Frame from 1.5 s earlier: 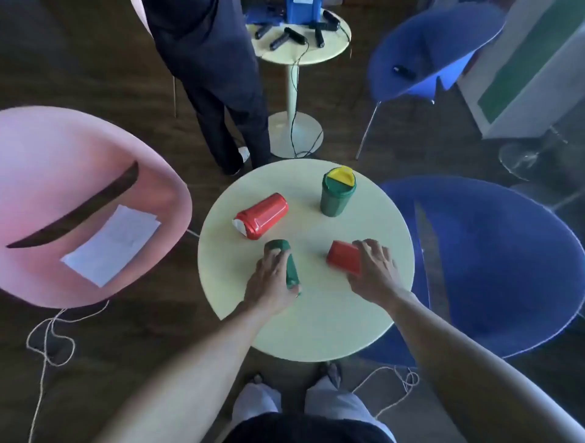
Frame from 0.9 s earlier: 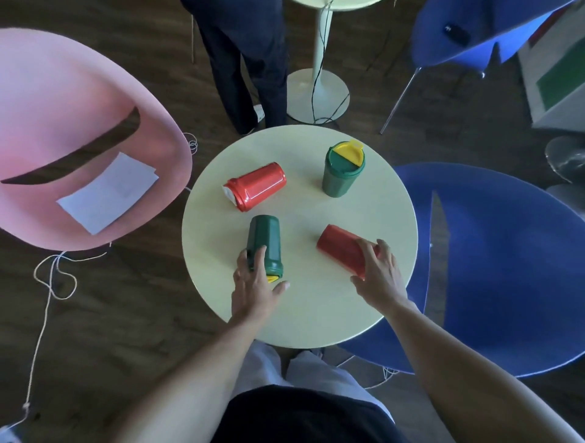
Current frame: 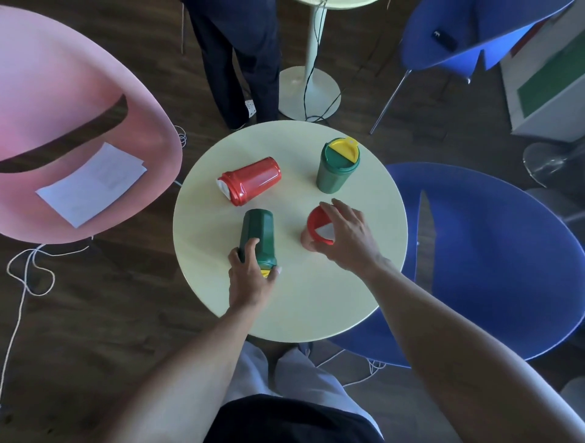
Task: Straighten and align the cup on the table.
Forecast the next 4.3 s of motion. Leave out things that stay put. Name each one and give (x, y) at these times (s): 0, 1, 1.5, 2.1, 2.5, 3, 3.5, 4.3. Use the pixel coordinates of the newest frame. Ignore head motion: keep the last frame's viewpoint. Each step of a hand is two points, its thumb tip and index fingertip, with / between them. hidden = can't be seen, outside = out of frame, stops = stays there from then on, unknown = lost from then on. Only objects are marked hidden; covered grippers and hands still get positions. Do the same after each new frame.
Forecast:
green cup with yellow flap: (259, 239) (266, 220) (273, 209) (272, 221) stops
red cup with white flap: (321, 228) (319, 228) (319, 228) (309, 233) (310, 231) (311, 232) stops
left hand: (278, 266)/(255, 240) (281, 244)/(263, 190) (273, 232)/(268, 179) (267, 243)/(272, 197) (271, 243)/(274, 197) (271, 245)/(275, 196) (279, 213)/(265, 188) (258, 201)/(233, 173)
right hand: (312, 243)/(323, 203) (309, 249)/(320, 207) (304, 243)/(327, 203) (291, 246)/(318, 210) (300, 251)/(316, 206) (297, 251)/(315, 207) (303, 208)/(326, 190) (329, 174)/(334, 138)

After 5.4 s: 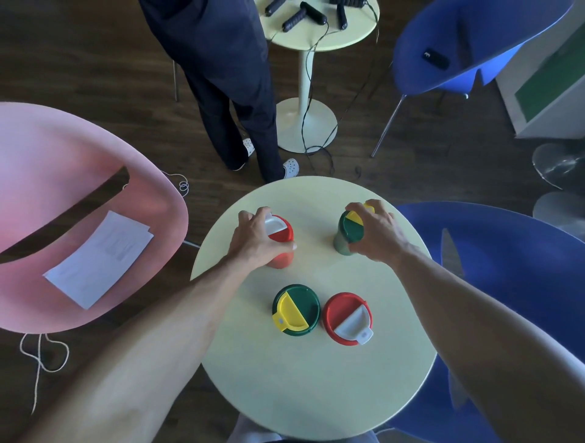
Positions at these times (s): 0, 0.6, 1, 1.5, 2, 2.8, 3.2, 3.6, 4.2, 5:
red cup with white flap: (278, 240) (303, 243) (306, 251) (307, 256) (305, 261) stops
green cup with yellow flap: (352, 231) (345, 255) (345, 259) (346, 266) (346, 268) (345, 269) (348, 274) stops
left hand: (296, 246)/(273, 213) (318, 258)/(303, 216) (317, 254)/(302, 228) (309, 257)/(306, 231) (308, 260)/(301, 232) (310, 260)/(298, 225) (312, 344)/(274, 281) (313, 341)/(282, 293) stops
right hand: (352, 249)/(347, 209) (337, 267)/(347, 229) (340, 259)/(346, 233) (349, 261)/(347, 242) (347, 263)/(348, 243) (347, 263)/(354, 241) (348, 327)/(379, 290) (330, 342)/(362, 301) stops

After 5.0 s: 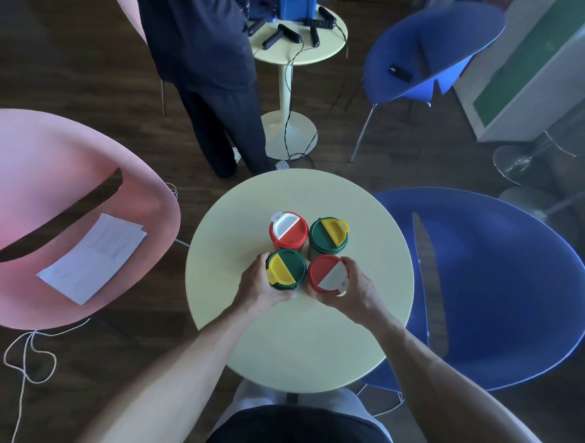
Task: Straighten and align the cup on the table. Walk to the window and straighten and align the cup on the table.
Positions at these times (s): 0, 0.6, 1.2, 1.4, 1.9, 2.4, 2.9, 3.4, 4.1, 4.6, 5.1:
left hand: (299, 293)/(275, 256) (298, 293)/(276, 258) (299, 293)/(273, 258) (299, 293)/(272, 258) (299, 292)/(272, 257) (299, 295)/(271, 256) (297, 287)/(281, 256) (330, 292)/(324, 265) outside outside outside
right hand: (317, 297)/(338, 260) (316, 296)/(337, 261) (316, 295)/(336, 261) (317, 294)/(335, 261) (318, 295)/(336, 261) (319, 296)/(336, 260) (316, 285)/(324, 258) (335, 297)/(349, 274) outside outside outside

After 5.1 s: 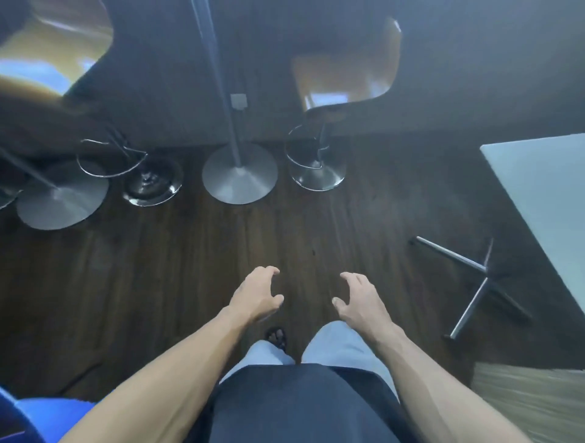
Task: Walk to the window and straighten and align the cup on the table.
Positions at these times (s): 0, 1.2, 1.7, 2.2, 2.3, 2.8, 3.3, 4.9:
left hand: (281, 294)/(276, 270) outside unknown
right hand: (336, 296)/(343, 273) outside unknown

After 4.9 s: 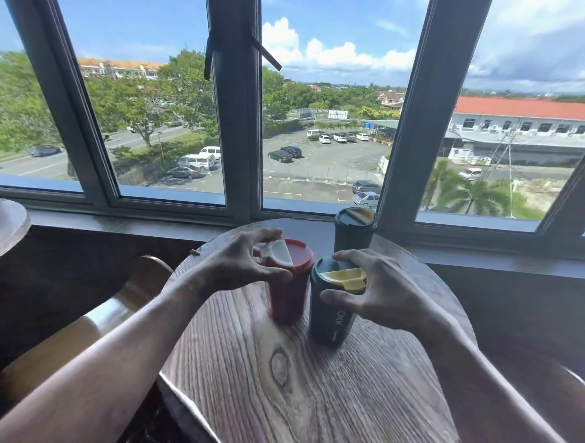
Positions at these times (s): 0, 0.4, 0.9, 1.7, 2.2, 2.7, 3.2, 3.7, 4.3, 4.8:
green cup with yellow flap: (353, 232) (353, 232) (351, 236) (332, 241) (328, 243) (330, 244) stops
left hand: (294, 283)/(283, 234) (284, 279)/(281, 236) (288, 272)/(277, 221) (287, 280)/(281, 238) (288, 281)/(283, 241) (289, 280)/(280, 240) (288, 281)/(281, 240) (284, 292)/(272, 237) (286, 289)/(278, 239) (282, 286)/(280, 238)
right hand: (321, 295)/(331, 250) (320, 297)/(329, 255) (352, 221)/(354, 211) (324, 256)/(328, 216) (326, 238)/(328, 226) (328, 242)/(324, 229) (329, 243)/(328, 229) (366, 227)/(373, 213) (319, 314)/(349, 245) (318, 313)/(356, 241)

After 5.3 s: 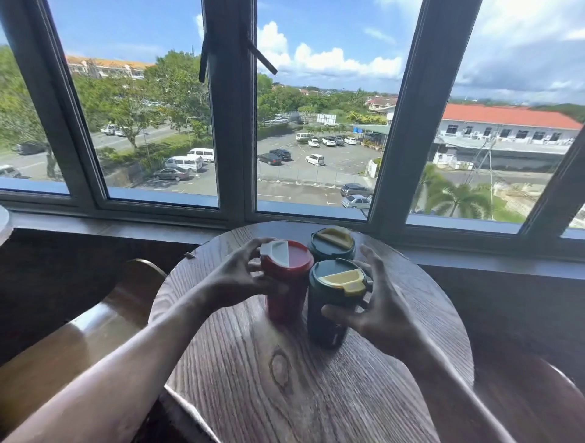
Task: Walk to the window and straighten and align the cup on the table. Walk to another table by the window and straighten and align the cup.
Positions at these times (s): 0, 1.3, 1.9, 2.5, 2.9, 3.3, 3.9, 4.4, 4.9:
left hand: (285, 290)/(280, 244) (287, 292)/(284, 243) (297, 275)/(281, 227) (304, 280)/(291, 231) (304, 280)/(286, 229) (285, 304)/(258, 253) outside outside outside
right hand: (320, 319)/(357, 241) (328, 318)/(360, 240) (333, 293)/(351, 248) (330, 299)/(354, 237) (330, 301)/(356, 236) (321, 312)/(338, 252) outside outside outside

